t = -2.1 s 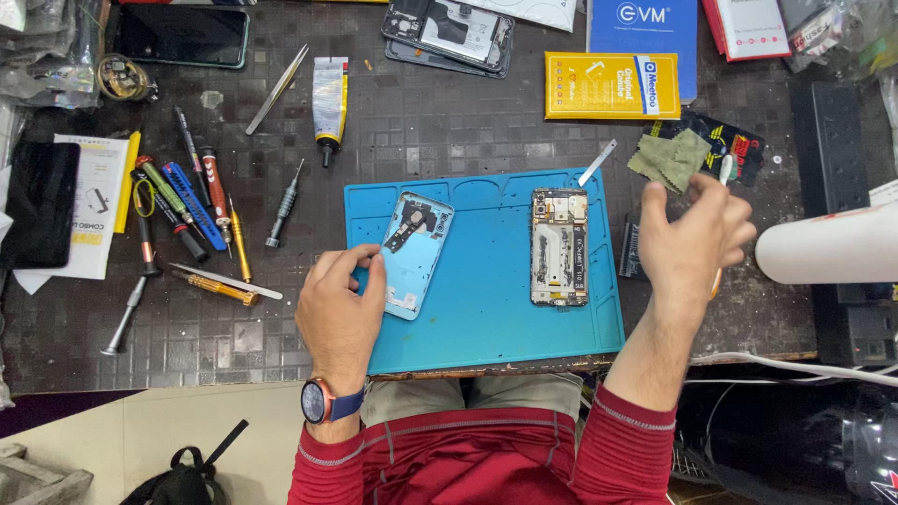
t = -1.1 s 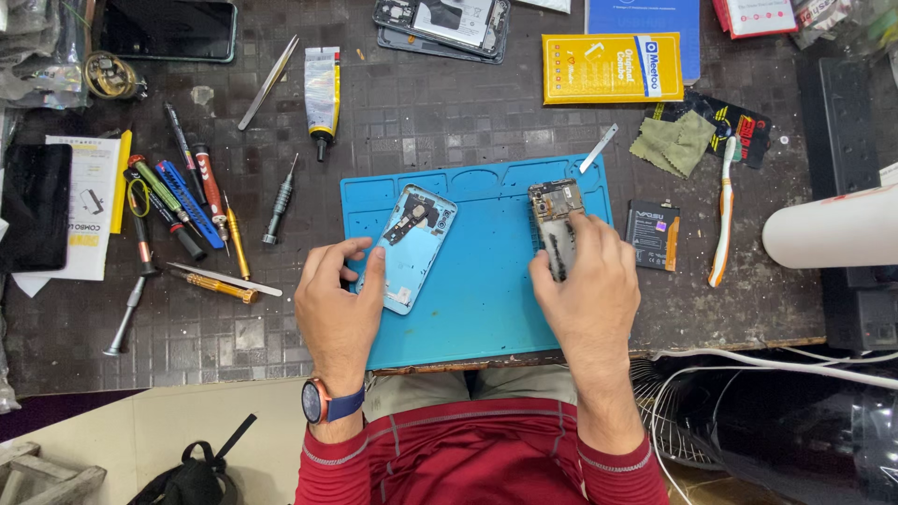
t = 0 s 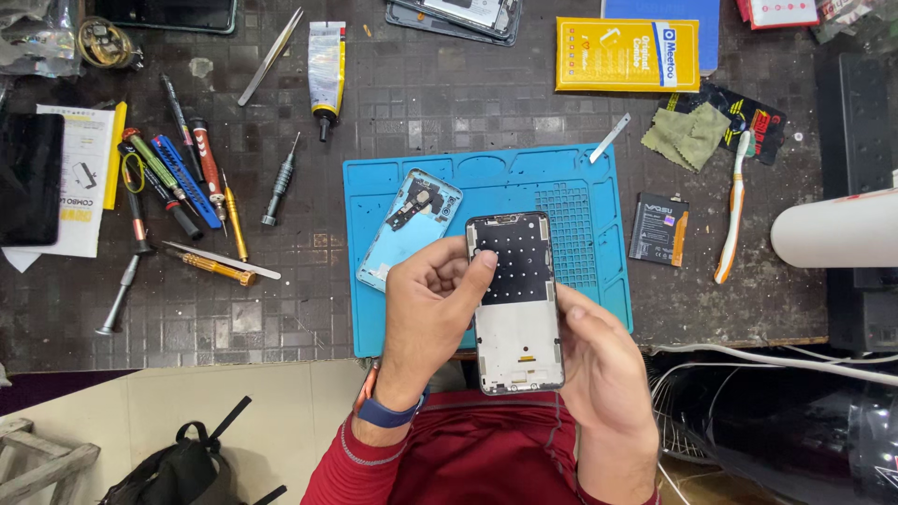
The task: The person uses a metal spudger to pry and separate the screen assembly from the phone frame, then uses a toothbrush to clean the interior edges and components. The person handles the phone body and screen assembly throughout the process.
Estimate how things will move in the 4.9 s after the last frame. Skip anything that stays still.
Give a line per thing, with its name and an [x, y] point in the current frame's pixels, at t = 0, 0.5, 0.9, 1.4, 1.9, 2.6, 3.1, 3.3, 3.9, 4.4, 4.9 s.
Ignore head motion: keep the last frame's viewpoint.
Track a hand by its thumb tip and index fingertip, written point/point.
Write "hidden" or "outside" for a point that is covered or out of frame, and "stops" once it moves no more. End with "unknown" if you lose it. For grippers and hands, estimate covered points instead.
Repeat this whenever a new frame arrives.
disassembled phone frame: [515, 303] [523, 301] [515, 279] [516, 266] [504, 263] [507, 265] [507, 265] [507, 265] [507, 265] [506, 267] [499, 278]
metal tweezers: [271, 58] [271, 58] [271, 58] [271, 58] [271, 58] [270, 54] [269, 53] [340, 44] [541, 276] [601, 268] [590, 298]
left hand: [489, 260]/[494, 247] [501, 249]/[505, 240] [501, 243]/[495, 226] [369, 219]/[346, 206] [207, 258]/[204, 243] [254, 69]/[245, 55] [274, 63]/[235, 51] [337, 69]/[316, 69] [534, 297]/[528, 280] [495, 276]/[461, 228] [494, 265]/[474, 278]
right hand: [576, 306]/[533, 280] [591, 316]/[544, 288] [541, 300]/[541, 259] [533, 287]/[543, 252] [527, 281]/[539, 253] [536, 279]/[545, 258] [552, 283]/[570, 256] [550, 287]/[582, 259] [546, 291]/[552, 278] [552, 267]/[564, 257] [540, 283]/[558, 274]

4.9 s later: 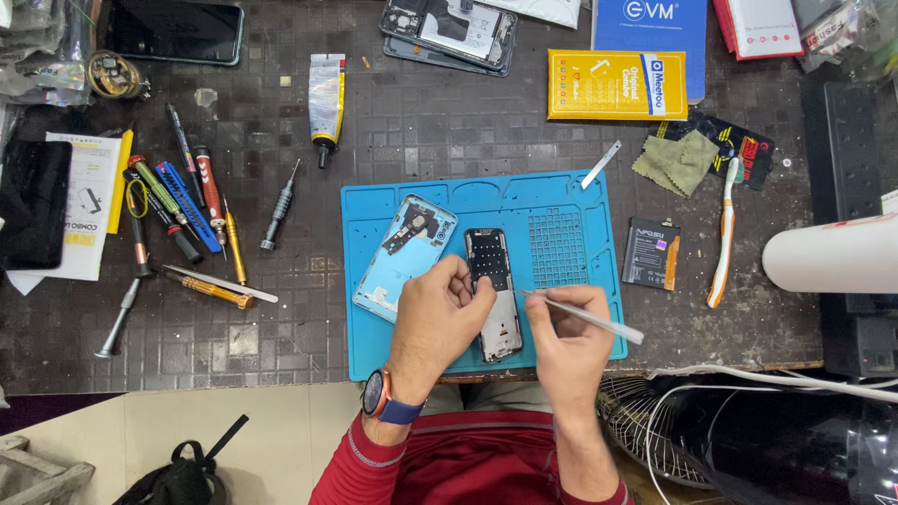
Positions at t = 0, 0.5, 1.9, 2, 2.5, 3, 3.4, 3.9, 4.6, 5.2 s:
metal tweezers: [582, 314] [573, 352] [558, 333] [557, 337] [560, 337] [557, 321] [550, 278] [566, 359] [566, 376] [570, 379]
right hand: [534, 298]/[552, 290] [534, 326]/[552, 324] [526, 304]/[539, 306] [524, 306]/[538, 307] [525, 305]/[538, 309] [525, 296]/[536, 298] [518, 258]/[528, 259] [530, 333]/[542, 333] [531, 343]/[545, 344] [536, 348]/[550, 351]

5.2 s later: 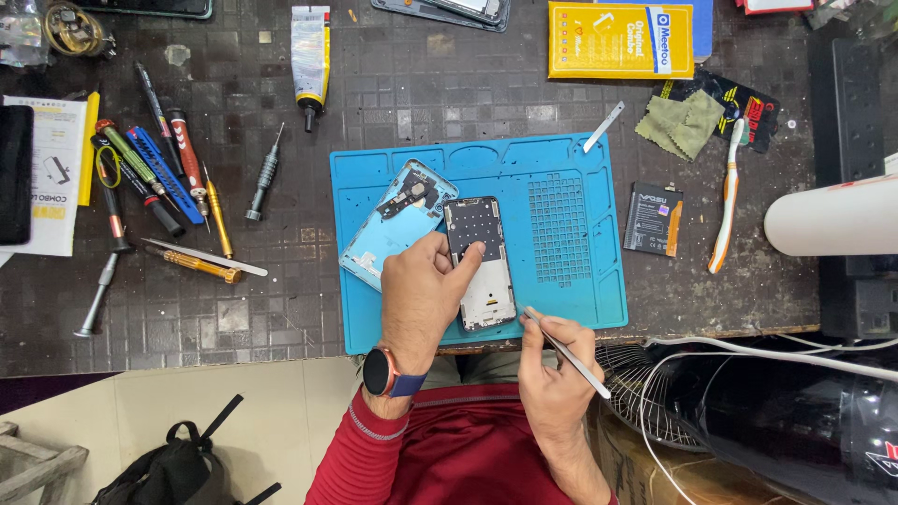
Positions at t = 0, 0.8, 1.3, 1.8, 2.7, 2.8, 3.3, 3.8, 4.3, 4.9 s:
metal tweezers: [567, 355] [562, 358] [550, 366] [554, 357] [524, 290] [520, 287] [516, 277] [517, 277] [521, 278] [571, 271]
right hand: [531, 323]/[546, 326] [528, 326]/[544, 327] [521, 320]/[538, 327] [523, 319]/[543, 325] [513, 297]/[528, 298] [512, 293]/[527, 297] [514, 288]/[531, 295] [512, 288]/[525, 297] [515, 289]/[524, 292] [566, 281]/[551, 289]

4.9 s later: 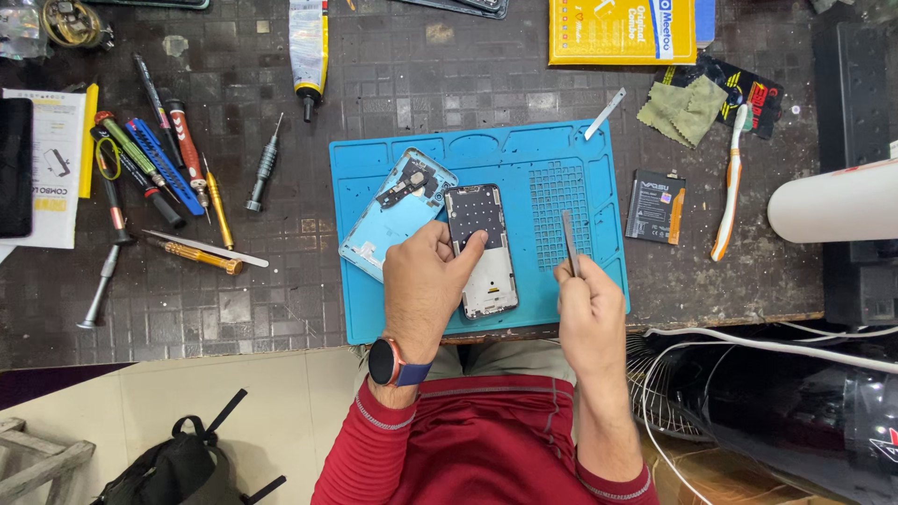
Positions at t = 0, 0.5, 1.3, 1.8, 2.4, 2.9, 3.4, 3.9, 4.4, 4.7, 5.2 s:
metal tweezers: [574, 262] [577, 290] [567, 344] [563, 351] [548, 340] [550, 346] [572, 338] [536, 273] [518, 264] [546, 255] [577, 314]
right hand: [570, 273]/[554, 280] [569, 293]/[563, 281] [538, 321]/[556, 315] [538, 320]/[554, 317] [529, 311]/[543, 312] [528, 312]/[543, 316] [542, 314]/[559, 311] [518, 281]/[536, 279] [519, 272]/[530, 276] [543, 261]/[544, 267] [545, 293]/[550, 282]

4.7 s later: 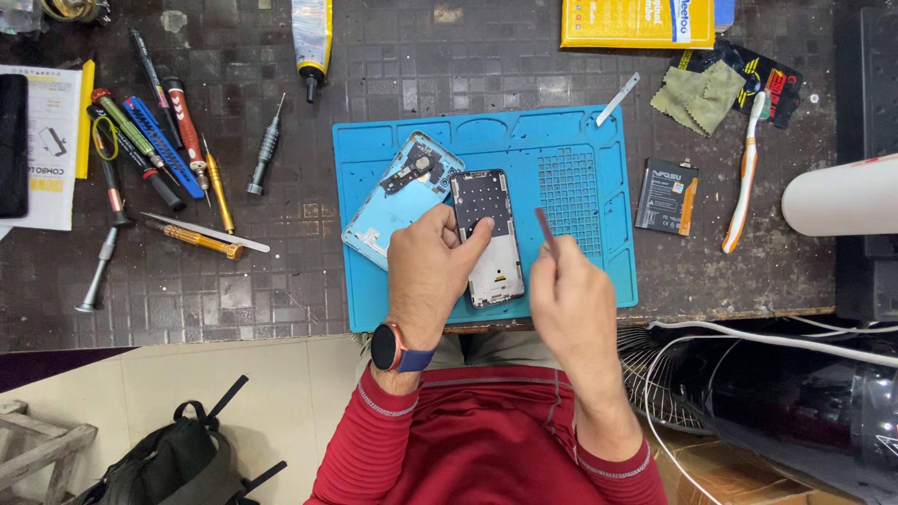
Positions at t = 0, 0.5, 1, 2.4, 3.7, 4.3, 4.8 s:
disassembled phone frame: [487, 237] [488, 238] [490, 239] [489, 238] [489, 234] [489, 237] [499, 215]
metal tweezers: [553, 248] [584, 310] [579, 328] [554, 323] [571, 307] [540, 269] [616, 268]
left hand: [488, 224]/[462, 247] [489, 225]/[463, 248] [490, 224]/[463, 249] [491, 225]/[465, 246] [490, 222]/[463, 247] [490, 223]/[462, 248] [508, 232]/[484, 218]
right hand: [550, 254]/[551, 261] [551, 288]/[557, 277] [545, 297]/[555, 290] [530, 285]/[541, 284] [542, 278]/[551, 276] [527, 272]/[538, 273] [588, 269]/[587, 258]

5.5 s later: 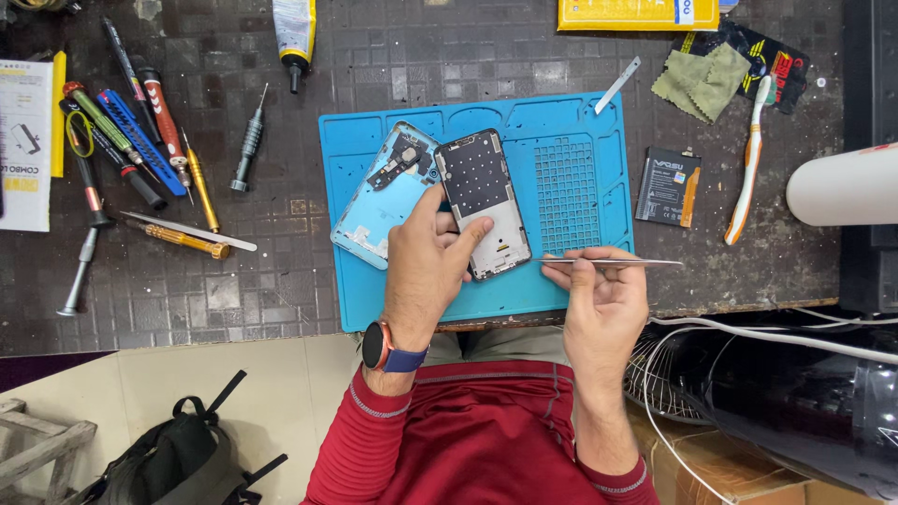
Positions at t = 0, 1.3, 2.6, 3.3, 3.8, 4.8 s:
metal tweezers: [609, 261] [594, 249] [567, 253] [579, 253] [557, 260] [541, 302]
left hand: [487, 221]/[465, 192] [487, 220]/[466, 196] [487, 220]/[465, 202] [488, 220]/[464, 204] stops
right hand: [580, 261]/[585, 250] [575, 248]/[574, 242] [549, 254]/[545, 246] [558, 251]/[554, 247] [531, 266]/[530, 256] [514, 296]/[520, 287]

